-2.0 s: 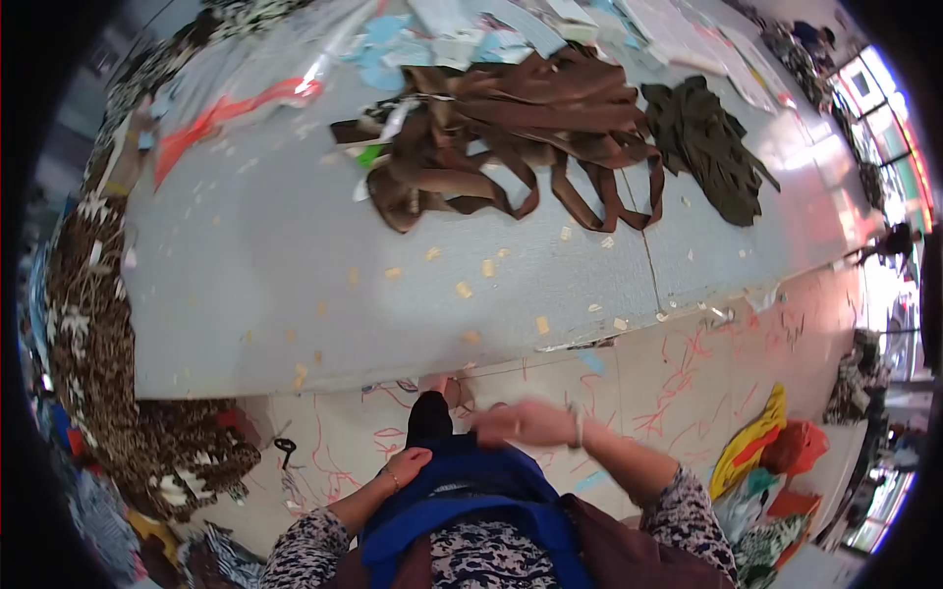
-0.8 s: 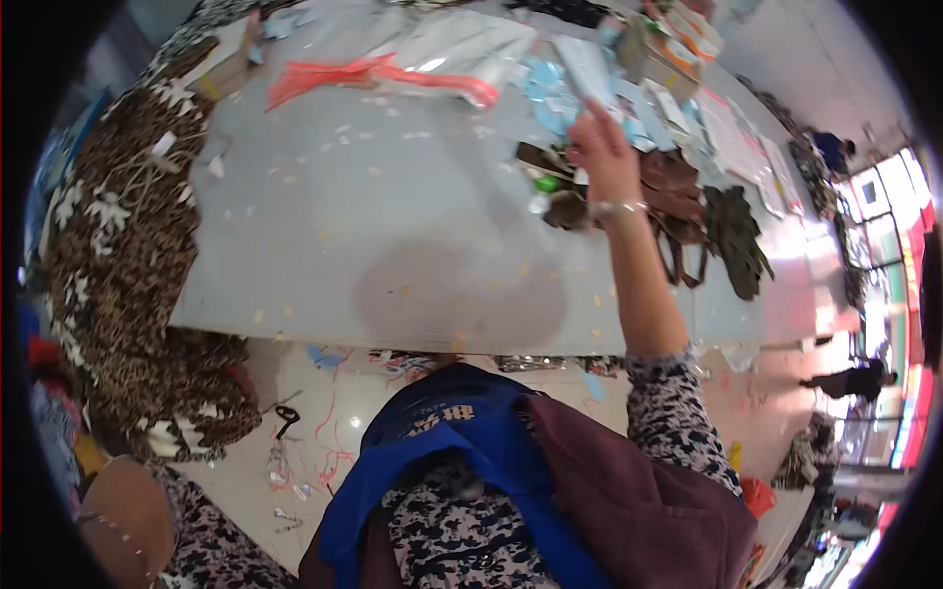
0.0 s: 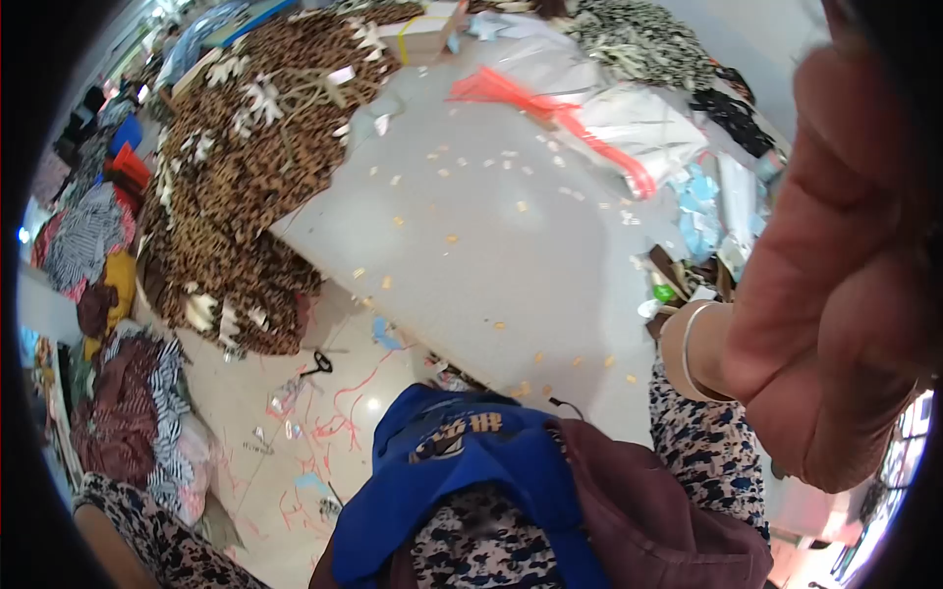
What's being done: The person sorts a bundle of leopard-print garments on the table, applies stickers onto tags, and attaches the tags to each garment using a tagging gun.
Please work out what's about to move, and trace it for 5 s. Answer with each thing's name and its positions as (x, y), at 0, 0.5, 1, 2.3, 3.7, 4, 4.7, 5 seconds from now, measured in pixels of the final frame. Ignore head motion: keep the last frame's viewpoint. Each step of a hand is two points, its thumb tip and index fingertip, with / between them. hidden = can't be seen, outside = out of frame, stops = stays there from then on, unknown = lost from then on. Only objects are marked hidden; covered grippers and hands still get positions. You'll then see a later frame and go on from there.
olive cord with a paper label: (317, 96) (317, 96) (317, 96) (317, 96) (388, 111) (449, 84) (451, 69) (451, 69)
small white paper scrap: (382, 124) (382, 124) (382, 124) hidden hidden hidden hidden (441, 88)
left hand: outside/(499, 582) (123, 357)/(113, 264) (94, 258)/(93, 205) (187, 132)/(191, 118) (185, 128)/(188, 130) (193, 137)/(196, 138) (199, 172)/(200, 169) (214, 203)/(215, 201)
right hand: (813, 236)/(843, 128) (196, 61)/outside (141, 122)/(133, 78) (301, 111)/(309, 73) (361, 132)/(366, 122) (450, 74)/(453, 79) (374, 137)/(385, 121) (420, 116)/(437, 107)

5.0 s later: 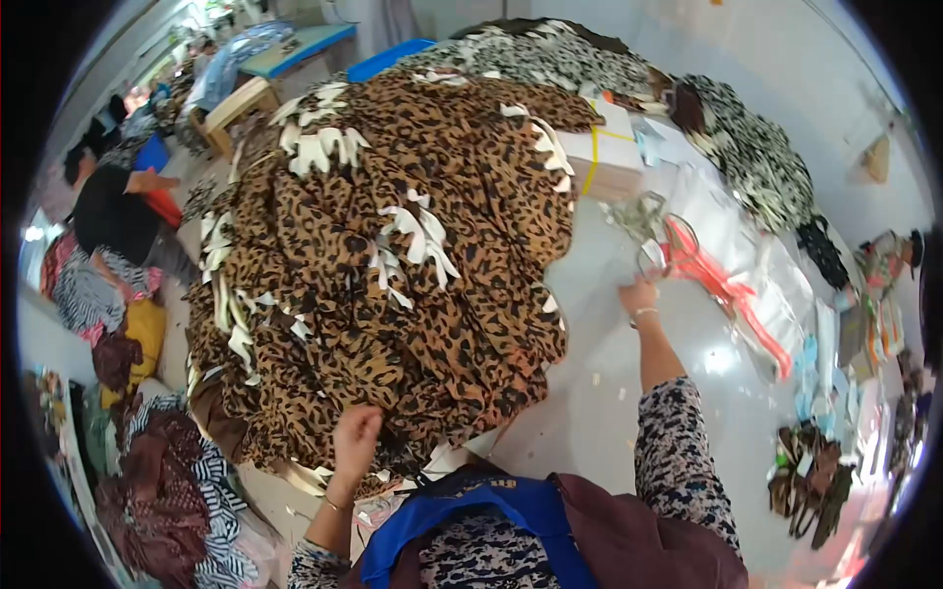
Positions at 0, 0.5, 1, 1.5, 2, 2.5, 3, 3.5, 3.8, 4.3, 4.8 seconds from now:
tied bundle of leopard-print garments: (395, 258) (395, 258) (395, 258) (400, 239) (390, 239) (381, 259) (373, 263) stops
left hand: (375, 419)/(374, 412) (333, 321)/(333, 317) (333, 190)/(317, 170) (329, 221)/(326, 198) (325, 218)/(322, 200) (306, 219)/(314, 210) (324, 244)/(318, 218) (234, 221)/(259, 216) (251, 214)/(259, 211) (265, 220)/(271, 219) (267, 239)/(273, 227)
right hand: (618, 287)/(632, 274) (573, 233)/(590, 218) (397, 120)/(428, 79) (372, 130)/(390, 96) (310, 189)/(326, 196) (362, 181)/(369, 172) (340, 252)/(343, 227) (412, 200)/(417, 176) (325, 202)/(318, 176) (338, 149)/(350, 147) (317, 238)/(329, 211)

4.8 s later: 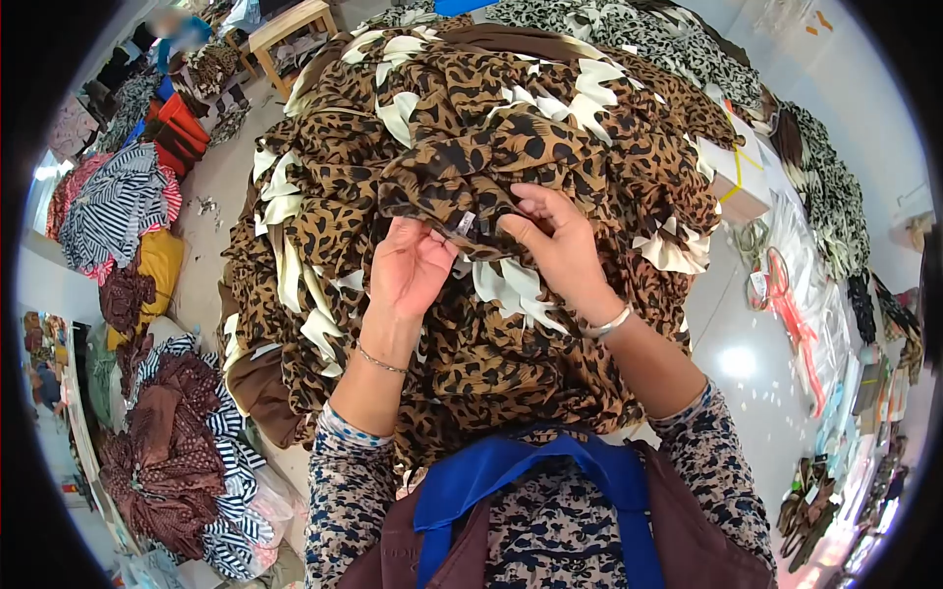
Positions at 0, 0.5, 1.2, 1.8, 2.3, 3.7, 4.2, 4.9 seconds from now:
tied bundle of leopard-print garments: (471, 228) (473, 232) (458, 196) (424, 168) (419, 181) (399, 202) (401, 244) (426, 261)
left hand: (409, 214)/(421, 196) (405, 230)/(416, 203) (444, 225)/(462, 203) (390, 169)/(365, 168) (415, 197)/(390, 166) (387, 228)/(382, 217) (345, 221)/(335, 181) (449, 393)/(444, 378)
right hand: (502, 230)/(519, 192) (522, 219)/(509, 216) (552, 235)/(538, 208) (470, 45)/(471, 32) (353, 68)/(390, 28) (392, 141)/(390, 155) (587, 368)/(566, 344) (600, 273)/(595, 242)

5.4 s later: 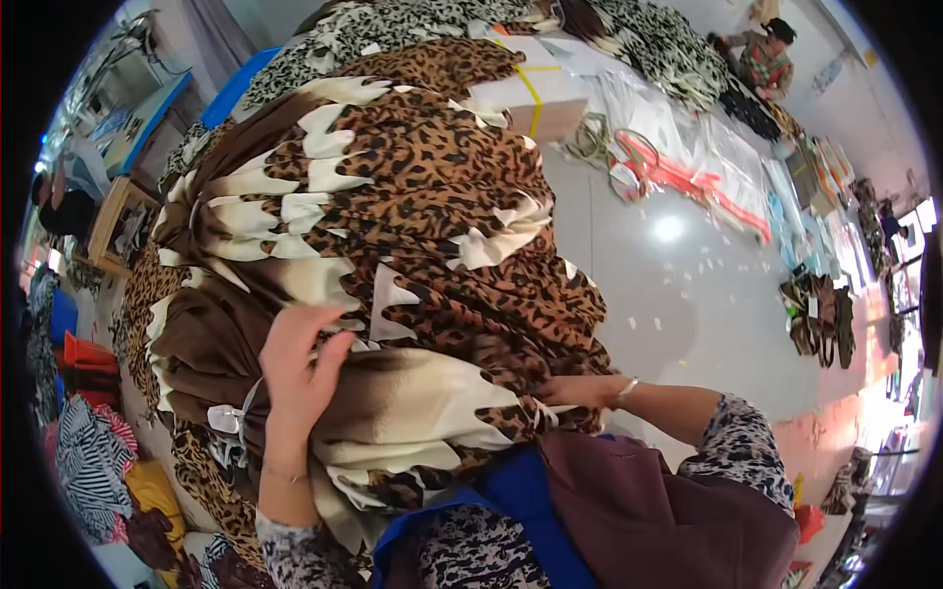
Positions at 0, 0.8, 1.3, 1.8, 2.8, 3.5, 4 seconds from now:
tied bundle of leopard-print garments: (317, 398) (295, 412) stops
left hand: (349, 338)/(339, 317) (442, 263)/(456, 264) (345, 340)/(371, 326) (239, 378)/(255, 356) (387, 329)/(400, 291) (398, 351)/(412, 320) (401, 409)/(370, 384)
right hand: (546, 422)/(527, 411) (521, 235)/(510, 221) (546, 261)/(528, 234) (551, 214)/(537, 208) (440, 286)/(439, 293) (461, 344)/(448, 317) (572, 175)/(553, 157)

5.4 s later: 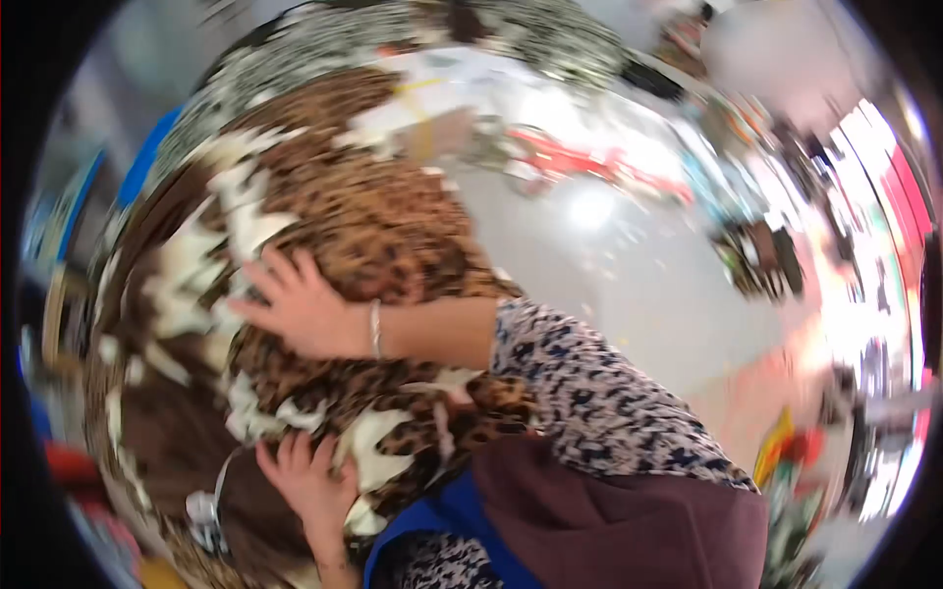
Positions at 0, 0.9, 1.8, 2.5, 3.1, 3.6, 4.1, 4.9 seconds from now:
second tied bundle of leopard-print garments: (258, 228) (204, 272) (190, 297) (348, 205) (379, 311) (341, 348) (396, 272) (547, 332)
left hand: (339, 460)/(325, 446) (148, 330)/(129, 346) (142, 325)/(151, 321) (261, 238)/(281, 214) (345, 345)/(369, 325) (297, 434)/(320, 407) (363, 477)/(346, 439) (444, 332)/(453, 328)
right hand: (288, 328)/(242, 297) (222, 281)/(212, 225) (172, 308)/(181, 307) (355, 220)/(332, 154) (459, 499)/(425, 491) (408, 448)/(396, 454) (599, 242)/(593, 234) (638, 359)/(639, 344)

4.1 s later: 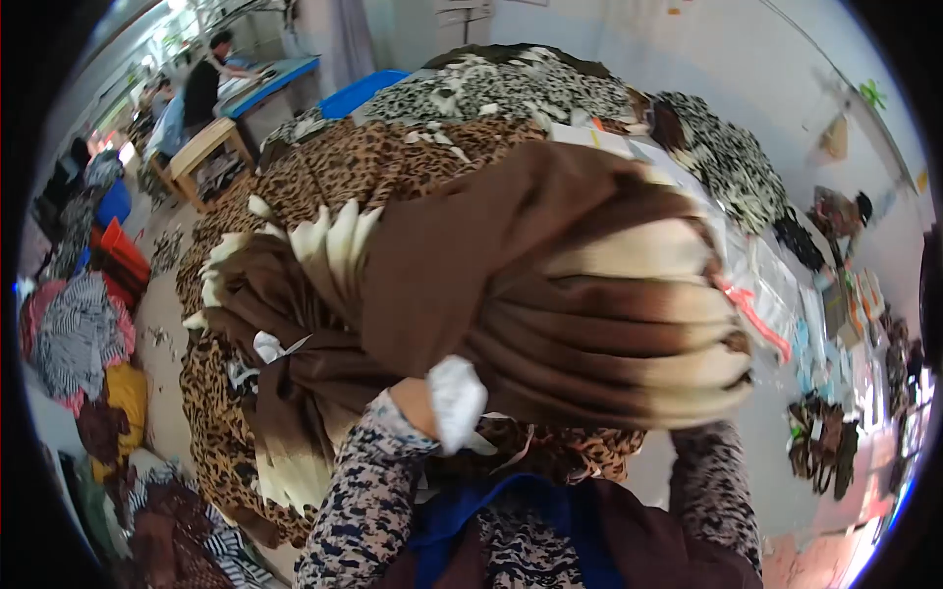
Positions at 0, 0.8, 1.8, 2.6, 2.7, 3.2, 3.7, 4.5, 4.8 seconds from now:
second tied bundle of leopard-print garments: (545, 294) (626, 404) (669, 353) (674, 374) stops
left hand: (483, 378)/(479, 354) (578, 335)/(579, 343) (517, 372)/(486, 371) (760, 436)/(769, 419) (759, 441)/(770, 415) (715, 445)/(728, 400) (712, 437)/(722, 407) (703, 431)/(719, 405) (727, 430)/(731, 400)
right hand: (702, 350)/(700, 342) (684, 466)/(691, 455) (698, 428)/(693, 410) (781, 454)/(799, 452) (794, 442)/(818, 442) (844, 424)/(841, 428) (837, 440)/(844, 439) (790, 443)/(795, 448) (791, 459)/(792, 461)

